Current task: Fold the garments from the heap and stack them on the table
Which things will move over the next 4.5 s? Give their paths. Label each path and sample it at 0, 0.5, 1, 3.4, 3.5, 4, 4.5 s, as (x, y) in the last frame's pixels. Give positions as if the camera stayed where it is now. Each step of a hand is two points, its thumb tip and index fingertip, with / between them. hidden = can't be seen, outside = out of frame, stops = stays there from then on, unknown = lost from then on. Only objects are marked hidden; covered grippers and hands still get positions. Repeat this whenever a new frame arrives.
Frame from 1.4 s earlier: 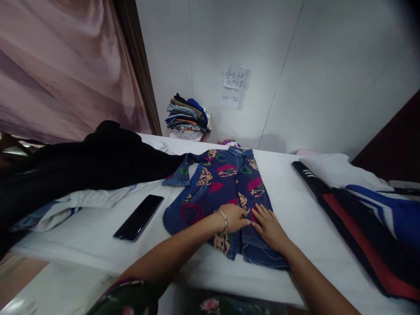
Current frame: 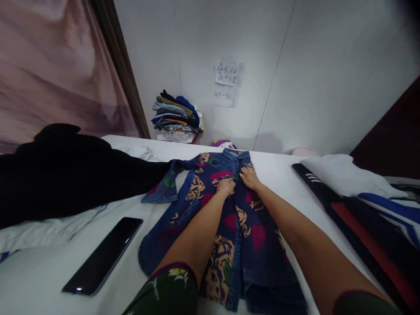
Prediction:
patterned blue denim shirt: (222, 214) (222, 214) (222, 214) (222, 218) (221, 219) (210, 237) (217, 225)
right hand: (240, 175)/(240, 170) (237, 183)/(236, 179) (237, 200)/(238, 190) (237, 200)/(237, 190) (237, 201)/(237, 191) (225, 152)/(214, 152) (231, 140)/(229, 140)

